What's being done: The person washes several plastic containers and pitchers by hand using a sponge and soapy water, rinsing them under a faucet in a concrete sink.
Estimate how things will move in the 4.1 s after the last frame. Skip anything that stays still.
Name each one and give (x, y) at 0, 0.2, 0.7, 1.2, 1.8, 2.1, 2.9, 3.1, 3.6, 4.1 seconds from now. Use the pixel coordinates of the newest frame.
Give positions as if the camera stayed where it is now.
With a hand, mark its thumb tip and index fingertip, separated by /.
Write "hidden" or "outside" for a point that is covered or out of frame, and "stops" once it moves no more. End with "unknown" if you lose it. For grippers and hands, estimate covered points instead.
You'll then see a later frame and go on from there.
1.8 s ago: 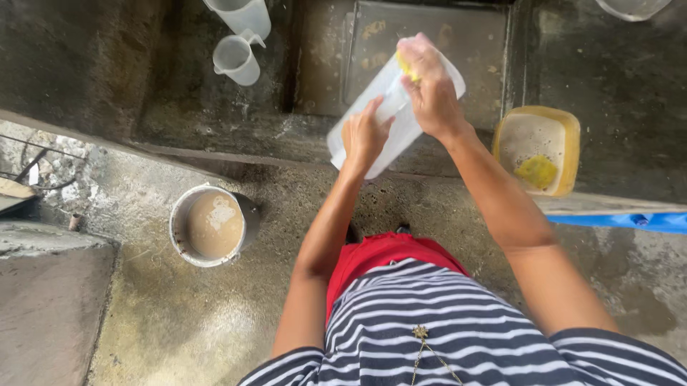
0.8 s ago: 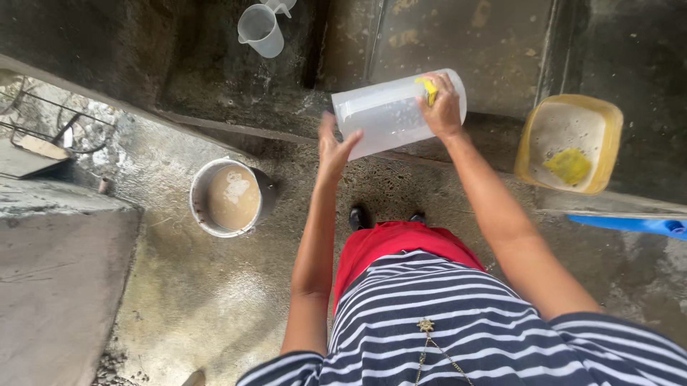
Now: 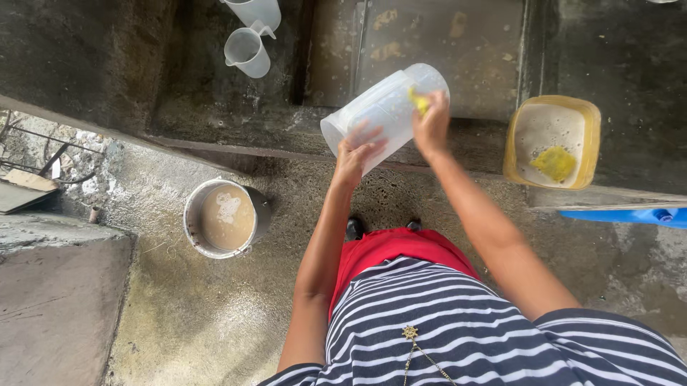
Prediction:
large translucent plastic pitcher: (384, 116) (386, 117) (389, 110) (398, 111) (386, 108) (395, 113) (393, 110) (396, 111) (417, 125) (413, 118)
yellow and green sponge: (420, 101) (430, 83) (384, 98) (395, 112) (441, 95) (412, 109) (339, 144) (349, 128) (376, 124) (389, 117)
left hand: (373, 143)/(370, 119) (385, 148)/(382, 121) (368, 128)/(375, 111) (374, 147)/(377, 123) (369, 157)/(376, 146) (368, 164)/(368, 153) (356, 158)/(359, 153) (364, 163)/(366, 150) (385, 158)/(391, 141) (391, 143)/(395, 127)
right hand: (405, 102)/(410, 97) (419, 79)/(427, 79) (375, 108)/(375, 105) (399, 108)/(391, 115) (400, 114)/(394, 113) (447, 113)/(462, 94) (346, 142)/(354, 142) (348, 123)/(345, 117) (373, 114)/(372, 107) (407, 117)/(404, 107)

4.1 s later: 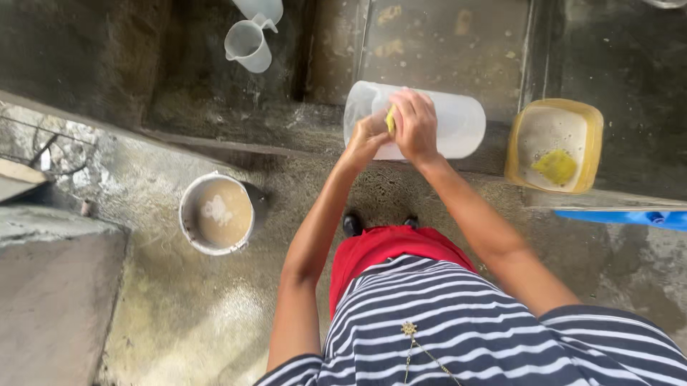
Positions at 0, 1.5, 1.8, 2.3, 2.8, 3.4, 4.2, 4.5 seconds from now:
large translucent plastic pitcher: (414, 122) (428, 128) (396, 142) (387, 87) (350, 81) (351, 88) (375, 101) (427, 119)
yellow and green sponge: (391, 121) (459, 112) (418, 146) (448, 131) (436, 112) (376, 120) hidden hidden
left hand: (393, 147)/(396, 131) (381, 170)/(372, 149) (407, 114)/(387, 86) (353, 103)/(347, 100) (331, 111)/(336, 109) (324, 123)/(335, 124) (321, 119)/(341, 112) (358, 117)/(376, 130)
right hand: (409, 122)/(406, 111) (457, 108)/(453, 115) (410, 152)/(422, 135) (476, 116)/(453, 112) (468, 99)/(439, 87) (387, 131)/(375, 108) (397, 126)/(385, 122) (415, 80)/(395, 78)

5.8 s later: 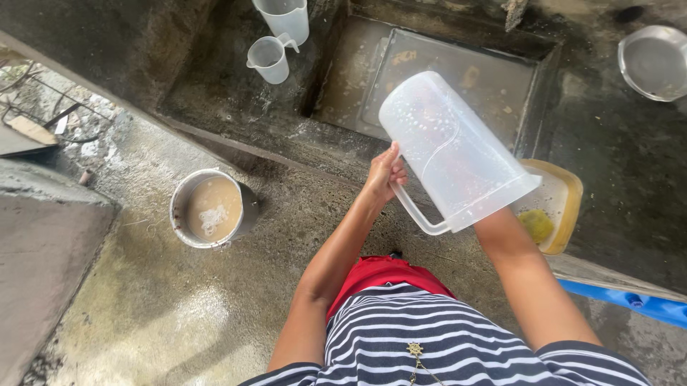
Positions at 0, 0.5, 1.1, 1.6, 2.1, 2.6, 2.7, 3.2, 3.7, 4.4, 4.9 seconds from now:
large translucent plastic pitcher: (453, 152) (356, 106) (244, 89) (227, 76) stops
yellow and green sponge: hidden (362, 115) (290, 72) (327, 114) (498, 189) (496, 220) (497, 217) (546, 199) (543, 193) (548, 194) (572, 222)
small plastic measuring cup: (268, 59) (268, 59) (268, 59) (318, 97) (422, 146) (466, 173) (470, 177) (529, 198) (558, 201) (537, 201) (515, 183)
left hand: (397, 143)/(406, 155) (312, 136)/(328, 135) (260, 140)/(266, 133) (276, 140)/(290, 139) (415, 159)/(418, 153) (454, 180)/(453, 178) (459, 185)/(457, 183) (513, 212)/(523, 207) (544, 200)/(554, 204) (522, 213)/(524, 209) (510, 199)/(518, 195)
right hand: (454, 134)/(436, 122) (371, 99)/(350, 96) (296, 74)/(276, 40) (330, 112)/(324, 102) (497, 195)/(501, 185) (500, 226)/(496, 210) (501, 218)/(496, 212) (532, 208)/(537, 197) (545, 206)/(544, 194) (556, 195)/(557, 189) (574, 219)/(580, 212)

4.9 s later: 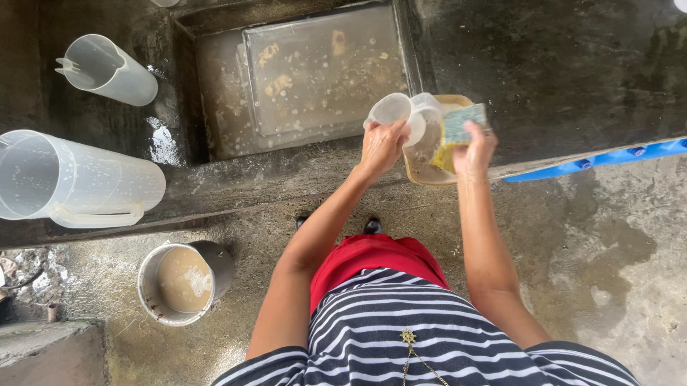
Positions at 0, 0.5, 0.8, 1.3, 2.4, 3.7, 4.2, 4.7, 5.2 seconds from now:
yellow and green sponge: (464, 124) (447, 122) (448, 109) (427, 130) hidden (432, 109) (437, 113) (442, 117) (447, 121)
small plastic measuring cup: (398, 118) (404, 135) (401, 124) (398, 138) (412, 113) (405, 127) (420, 147) (431, 144) (447, 119)
left hand: (404, 133)/(408, 126) (410, 143)/(416, 134) (422, 131)/(418, 127) (414, 132)/(415, 130) (419, 101)/(432, 105) (410, 109)/(384, 90) (424, 118)/(422, 113) (421, 107)/(423, 108) (453, 97)/(443, 81)
right hand: (463, 120)/(465, 111) (436, 123)/(444, 113) (444, 106)/(451, 105) (417, 126)/(422, 116) (427, 109)/(423, 105) (432, 105)/(434, 102) (401, 128)/(398, 128) (411, 139)/(409, 126) (463, 113)/(450, 100)

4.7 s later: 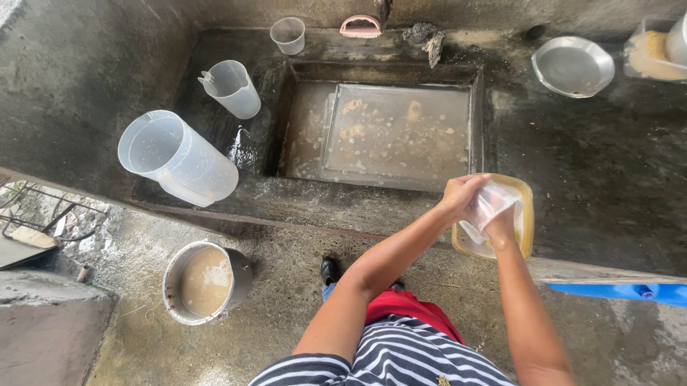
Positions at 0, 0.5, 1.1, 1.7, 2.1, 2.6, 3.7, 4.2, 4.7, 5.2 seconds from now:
yellow and green sponge: (503, 189) (507, 194) (457, 199) (274, 204) (258, 184) (295, 189) (326, 187) (328, 189) (327, 192) (324, 187)
small plastic measuring cup: (488, 209) (508, 189) (434, 168) (261, 191) (238, 201) stops
left hand: (485, 175)/(486, 178) (518, 171)/(510, 157) (406, 151)/(415, 153) (218, 200)/(229, 191) (209, 162)/(222, 158) (254, 157)/(263, 155) (289, 163)/(302, 160) (289, 169)/(301, 165) (290, 172)/(301, 168) (297, 173)/(302, 175)
right hand: (470, 200)/(469, 189) (525, 191)/(514, 177) (455, 206)/(454, 188) (278, 207)/(272, 199) (265, 192)/(241, 163) (294, 199)/(292, 164) (329, 195)/(314, 162) (331, 198)/(314, 165) (330, 201)/(314, 168) (326, 196)/(311, 158)

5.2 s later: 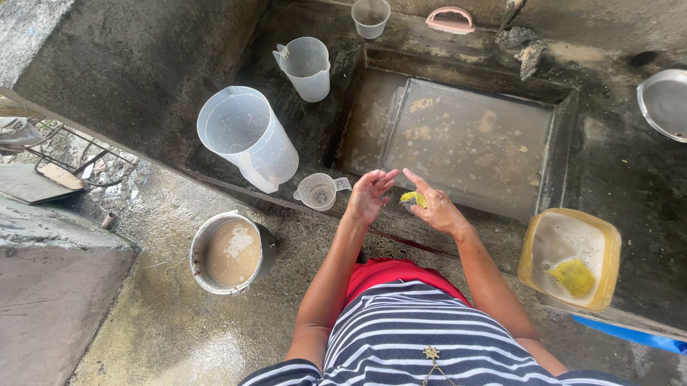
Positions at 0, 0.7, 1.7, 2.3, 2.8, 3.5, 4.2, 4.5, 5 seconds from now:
yellow and green sponge: (413, 199) (408, 202) (409, 204) (408, 203) (407, 204) (407, 205) (403, 204) (402, 202) (430, 191)
left hand: (376, 173)/(381, 176) (373, 174)/(378, 179) (374, 176)/(376, 181) (373, 175)/(376, 181) (373, 176)/(377, 181) (372, 175)/(374, 181) (381, 182)/(383, 169) (385, 183)/(376, 167) (354, 92)/(332, 66)
right hand: (412, 209)/(407, 165) (410, 213)/(403, 172) (409, 215)/(402, 174) (410, 214)/(402, 173) (409, 215)/(401, 172) (407, 214)/(403, 171) (405, 214)/(398, 172) (403, 212)/(391, 177) (433, 183)/(432, 174)

